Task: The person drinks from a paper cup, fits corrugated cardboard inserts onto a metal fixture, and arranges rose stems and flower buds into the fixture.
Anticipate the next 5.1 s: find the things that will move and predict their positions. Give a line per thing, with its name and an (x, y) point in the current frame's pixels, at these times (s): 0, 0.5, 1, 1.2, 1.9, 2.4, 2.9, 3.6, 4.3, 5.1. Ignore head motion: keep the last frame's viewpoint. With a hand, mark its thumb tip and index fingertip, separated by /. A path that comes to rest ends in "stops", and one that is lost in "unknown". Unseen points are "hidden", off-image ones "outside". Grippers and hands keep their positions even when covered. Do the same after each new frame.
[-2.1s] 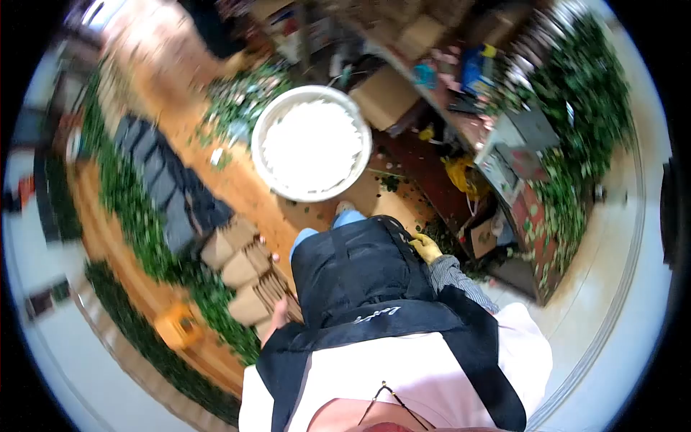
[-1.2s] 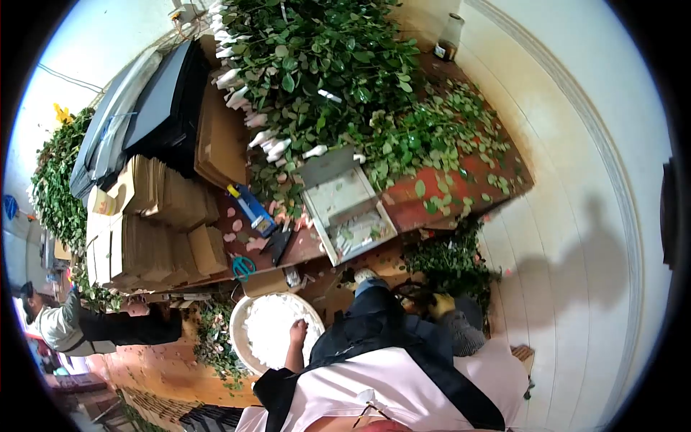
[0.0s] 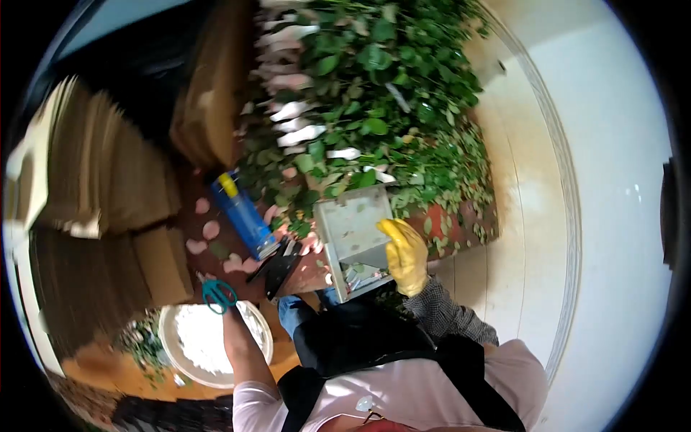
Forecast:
large brown cardboard sheet: hidden hidden (270, 415) (336, 374) (256, 381) (216, 313) (233, 324) stops
white paper cup with red print: hidden hidden hidden hidden hidden hidden hidden hidden (509, 312) (609, 335)
left hand: (213, 273)/(215, 274) (205, 291)/(200, 292) outside (342, 383)/(326, 388) outside (217, 325)/(219, 339) unknown
right hand: (390, 242)/(386, 223) (395, 246)/(392, 220) (384, 317)/(354, 301) (358, 384)/(315, 373) (400, 243)/(390, 225) (390, 245)/(381, 228) (397, 237)/(391, 217) (404, 231)/(398, 213) (403, 236)/(399, 217) (414, 240)/(413, 219)

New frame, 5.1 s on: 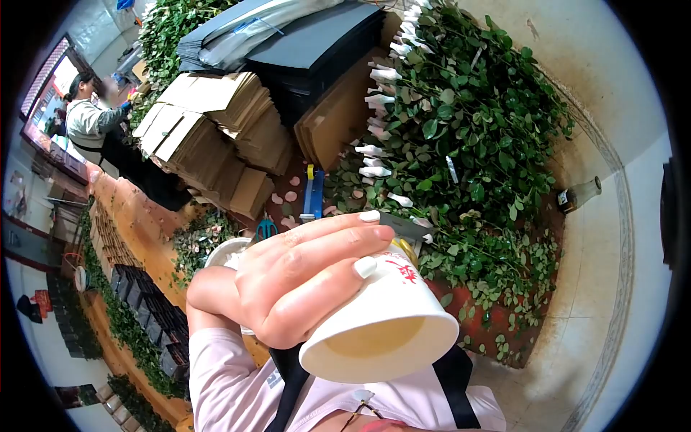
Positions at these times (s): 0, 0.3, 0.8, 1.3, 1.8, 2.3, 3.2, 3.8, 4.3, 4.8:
white paper cup with red print: (378, 313) (376, 341) (413, 399) (397, 380) (353, 341) (274, 209) (293, 237) (304, 288) (307, 300) (288, 356)
left hand: (386, 279)/(354, 258) (390, 304)/(346, 286) (442, 373)/(458, 425) (428, 367)/(368, 426) (377, 339)/(339, 277) (286, 230)/(251, 166) (303, 224)/(263, 182) (317, 263)/(260, 233) (310, 279)/(265, 251) (319, 324)/(240, 306)

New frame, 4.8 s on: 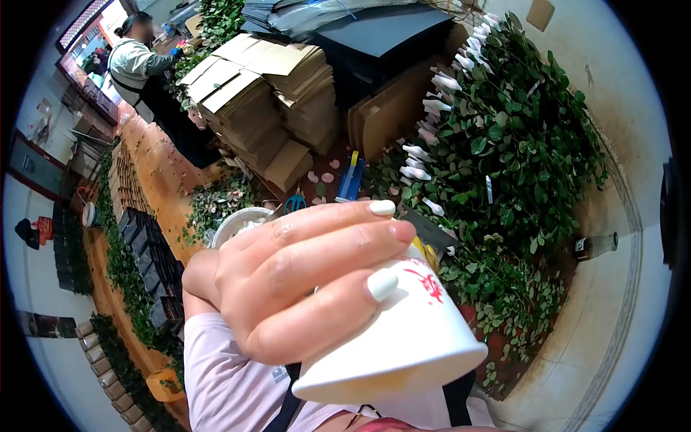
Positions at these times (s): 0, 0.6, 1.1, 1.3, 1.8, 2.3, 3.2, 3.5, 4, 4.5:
white paper cup with red print: (389, 329) (432, 375) (457, 384) (460, 385) (433, 366) (384, 254) (372, 260) (378, 260) (379, 273) (379, 283)
left hand: (416, 299)/(372, 265) (450, 355)/(450, 371) (462, 378)/(474, 396) (458, 388)/(472, 416) (450, 337)/(435, 298) (379, 281)/(375, 199) (376, 248)/(361, 197) (378, 250)/(361, 205) (386, 262)/(358, 219) (391, 265)/(356, 227)

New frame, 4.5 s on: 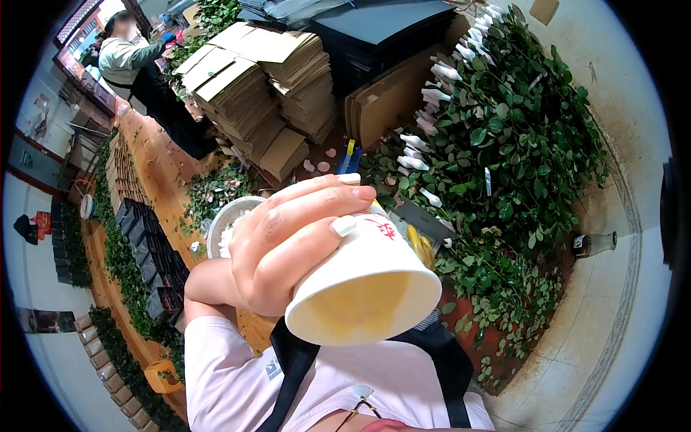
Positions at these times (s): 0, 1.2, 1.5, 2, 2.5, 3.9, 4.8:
white paper cup with red print: (364, 279) (400, 363) (403, 377) (412, 389) (374, 322) (248, 37) (252, 38)
left hand: (379, 259)/(339, 218) (423, 351)/(398, 378) (431, 369)/(400, 410) (440, 372)/(402, 426) (374, 305)/(369, 232) (256, 44)/(226, 30) outside

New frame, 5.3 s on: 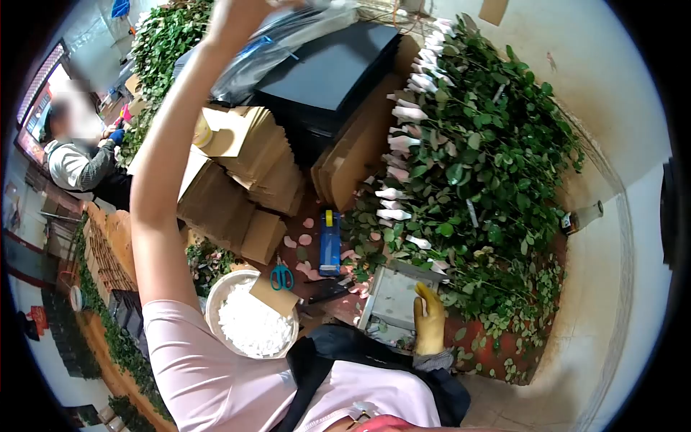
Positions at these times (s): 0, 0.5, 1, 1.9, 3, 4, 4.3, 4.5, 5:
black corrugated sheet with clear film: (297, 9) (523, 108) (486, 263) (408, 302) (406, 298) (411, 300) (413, 301) (406, 298) (412, 289)
small brown cardboard insert: (260, 237) (260, 237) (260, 237) (260, 237) (260, 237) (392, 300) (392, 292) (389, 291) (381, 282)
left hand: outside (454, 191)/(454, 139) (456, 183)/(478, 152) (396, 313)/(407, 287) (336, 282)/(335, 278) (388, 296)/(383, 303) (388, 289)/(383, 290) (389, 288)/(378, 288) (381, 304)/(382, 292)
right hand: (419, 299)/(423, 286) (582, 157)/(585, 128) (557, 271)/(555, 261) (425, 279)/(429, 267) (412, 317)/(414, 281) (417, 300)/(414, 283) (409, 302)/(410, 281) (400, 308)/(400, 278) (421, 326)/(411, 310)

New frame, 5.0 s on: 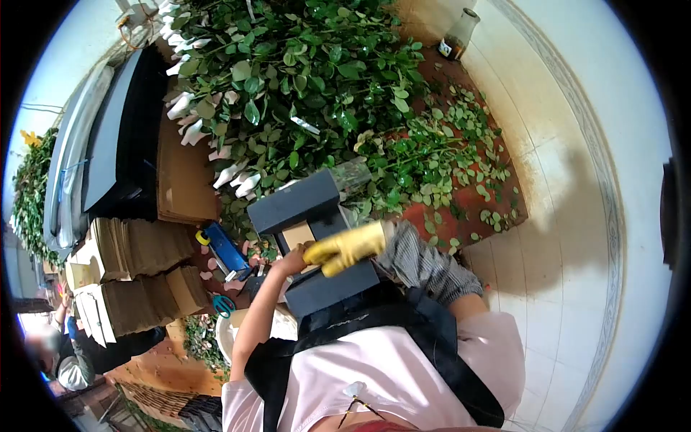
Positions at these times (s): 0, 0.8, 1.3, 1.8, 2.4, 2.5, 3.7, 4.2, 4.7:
leafy rose stem with white-netted bud: hidden hidden (259, 103) (249, 99) (369, 242) (368, 240) (369, 238) (357, 235) (356, 226)
leafy rose stem with white-netted bud: hidden hidden hidden (230, 96) (375, 210) (375, 210) (353, 54) hidden hidden
left hand: (313, 259)/(308, 247) (321, 267)/(309, 258) (320, 264)/(310, 257) (319, 260)/(310, 255) (296, 248)/(305, 247) (309, 265)/(310, 253) (302, 256)/(301, 247) (307, 256)/(302, 247) (308, 256)/(303, 247)
right hand: (327, 271)/(311, 261) (297, 142)/(278, 126) (291, 91)/(291, 90) (298, 101)/(305, 104) (397, 225)/(399, 226) (402, 228)/(400, 223) (428, 77)/(410, 61) (370, 183)/(367, 167) (310, 95)/(303, 83)

